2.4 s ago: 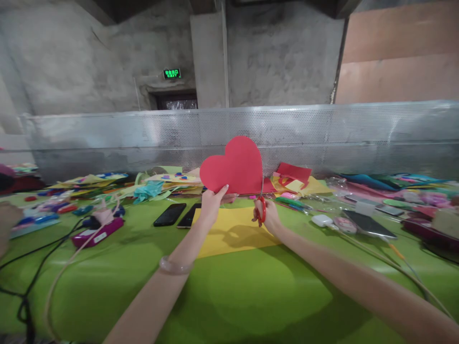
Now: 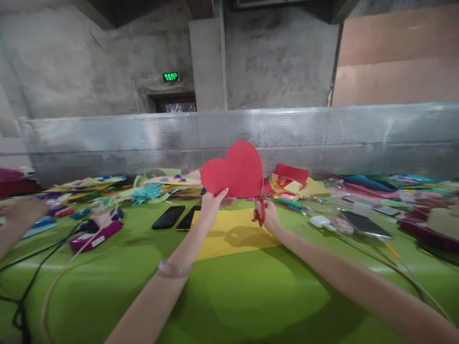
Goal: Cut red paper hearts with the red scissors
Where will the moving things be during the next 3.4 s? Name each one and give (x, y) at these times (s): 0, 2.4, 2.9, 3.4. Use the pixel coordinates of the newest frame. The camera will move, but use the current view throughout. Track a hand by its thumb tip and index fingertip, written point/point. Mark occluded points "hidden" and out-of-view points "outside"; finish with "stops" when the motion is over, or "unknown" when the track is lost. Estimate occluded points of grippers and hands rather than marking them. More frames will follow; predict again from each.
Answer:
red paper heart: (235, 173) hidden hidden (246, 185)
red scissors: (262, 204) (260, 205) (264, 203) (280, 195)
right hand: (253, 201)/(256, 210) (254, 207)/(257, 210) (259, 203)/(261, 206) (274, 188)/(274, 195)

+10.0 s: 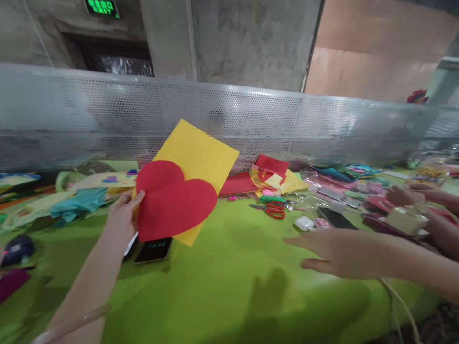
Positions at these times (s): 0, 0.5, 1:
red paper heart: (171, 202) (193, 240) (198, 238)
large yellow paper sheet: (190, 174) (218, 229) (227, 251)
left hand: (148, 193)/(142, 189) (183, 210)/(183, 207) (191, 207)/(191, 206)

